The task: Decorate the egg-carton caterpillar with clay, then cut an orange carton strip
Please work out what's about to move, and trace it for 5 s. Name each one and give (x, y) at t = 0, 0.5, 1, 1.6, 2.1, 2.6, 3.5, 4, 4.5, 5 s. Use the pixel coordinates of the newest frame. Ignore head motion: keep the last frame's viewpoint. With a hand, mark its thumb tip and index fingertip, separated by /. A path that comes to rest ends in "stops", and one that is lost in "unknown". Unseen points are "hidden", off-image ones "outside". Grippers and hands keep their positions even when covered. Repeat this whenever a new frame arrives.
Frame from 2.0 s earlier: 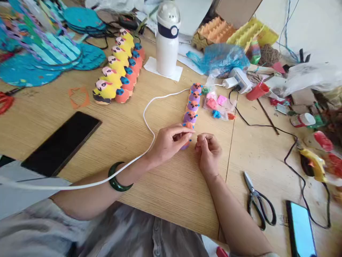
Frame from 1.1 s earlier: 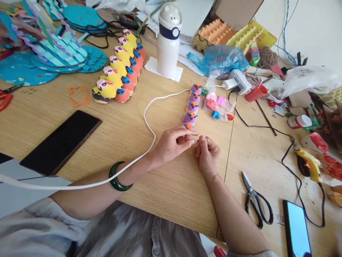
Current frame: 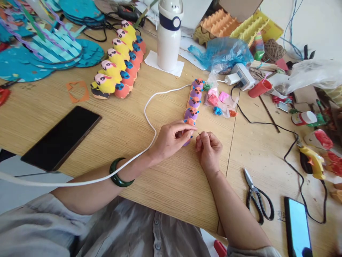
left hand: (194, 131)/(198, 131) (193, 132)/(199, 131) (196, 138)/(200, 132) (194, 132)/(199, 131) (193, 130)/(197, 129) (195, 133)/(199, 130) stops

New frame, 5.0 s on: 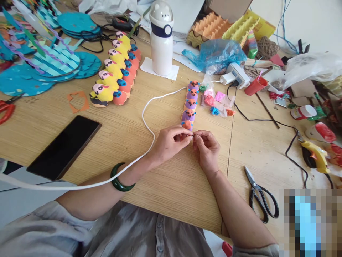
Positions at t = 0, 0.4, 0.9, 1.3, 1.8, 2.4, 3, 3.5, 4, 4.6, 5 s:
left hand: (192, 137)/(193, 137) (192, 137)/(193, 137) (193, 133)/(195, 134) (194, 132)/(195, 135) (195, 133)/(193, 142) (192, 134)/(194, 135) (194, 130)/(192, 139) (192, 128)/(192, 135) (192, 128)/(192, 135) (193, 131)/(194, 134) (195, 139)/(197, 136)
right hand: (195, 135)/(195, 135) (195, 135)/(194, 135) (196, 137)/(197, 135) (193, 139)/(195, 137) (195, 137)/(195, 137) (194, 139)/(194, 133) (203, 132)/(198, 142) (203, 132)/(199, 141) (203, 131)/(199, 141) (201, 132)/(196, 141) (197, 134)/(196, 145)

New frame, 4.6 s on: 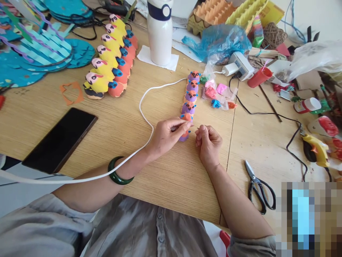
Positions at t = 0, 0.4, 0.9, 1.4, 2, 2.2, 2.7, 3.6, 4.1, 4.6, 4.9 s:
left hand: (193, 123)/(194, 127) (195, 132)/(197, 129) (193, 129)/(197, 125) (190, 124)/(195, 123) (194, 130)/(196, 130) (194, 128)/(196, 128) (193, 126)/(195, 128) (193, 125)/(194, 128) (194, 127)/(195, 128) (192, 129)/(197, 126) (192, 130)/(194, 126)
right hand: (202, 124)/(196, 134) (198, 127)/(196, 139) (196, 127)/(195, 131) (200, 125)/(198, 131) (199, 126)/(193, 136) (204, 124)/(192, 136) (199, 125)/(192, 132) (193, 128)/(191, 134) (195, 127)/(193, 134) (197, 123)/(196, 133) (196, 123)/(194, 134)

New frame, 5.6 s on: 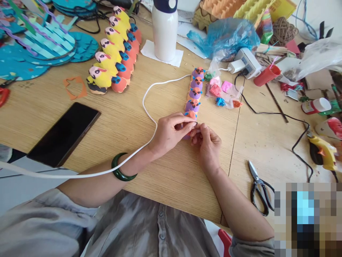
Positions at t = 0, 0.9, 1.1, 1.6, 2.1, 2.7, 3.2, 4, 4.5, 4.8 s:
left hand: (194, 123)/(196, 123) (195, 125)/(197, 126) (197, 126)/(198, 126) (197, 129)/(198, 128) (195, 126)/(197, 127) (197, 125)/(195, 133) (193, 129)/(197, 123) (193, 125)/(195, 126) (193, 126)/(196, 127) (190, 115)/(192, 114)
right hand: (202, 122)/(193, 132) (197, 125)/(198, 124) (197, 125)/(198, 126) (199, 123)/(199, 126) (199, 123)/(198, 126) (199, 123)/(198, 126) (199, 124)/(198, 127) (198, 124)/(196, 126) (197, 124)/(196, 128) (202, 120)/(202, 124)

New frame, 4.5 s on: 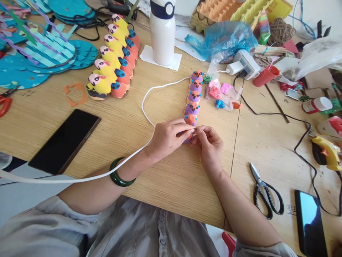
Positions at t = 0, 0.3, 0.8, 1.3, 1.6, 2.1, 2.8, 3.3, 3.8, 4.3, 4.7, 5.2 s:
tiny black clay piece: (195, 128) (200, 126) (196, 119) stops
left hand: (192, 130)/(196, 131) (190, 119)/(192, 118) (187, 121)/(190, 111) (186, 122)/(191, 114) (186, 122)/(191, 115) (185, 123)/(191, 115) (184, 124)/(191, 115) (184, 109)/(190, 114) (204, 138)/(207, 129) (209, 144)/(210, 141) (208, 141)/(204, 149) (208, 139)/(205, 143)
right hand: (197, 128)/(196, 132) (202, 123)/(202, 127) (197, 119)/(197, 123) (196, 120)/(196, 123) (195, 119)/(196, 123) (195, 119)/(196, 121) (202, 126)/(195, 123) (208, 135)/(203, 131) (180, 160)/(182, 153) (201, 149)/(204, 144) (202, 148)/(204, 142) (203, 147)/(205, 144)

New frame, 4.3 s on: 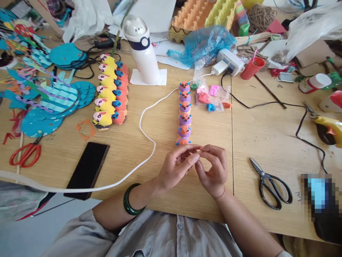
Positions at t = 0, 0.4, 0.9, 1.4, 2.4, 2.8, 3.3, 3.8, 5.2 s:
left hand: (200, 155)/(203, 149) (199, 152)/(199, 157) (198, 150)/(199, 152) (198, 150)/(196, 153) (197, 149)/(194, 158) (198, 152)/(195, 156) (187, 140)/(192, 134) (190, 141)/(194, 144) (197, 151)/(197, 153)
right hand: (196, 158)/(196, 155) (198, 156)/(197, 153) (199, 155)/(198, 154) (198, 155)/(197, 155) (197, 154)/(196, 154) (196, 155)/(195, 155) (203, 146)/(202, 144) (205, 145)/(203, 151) (202, 147)/(196, 156)

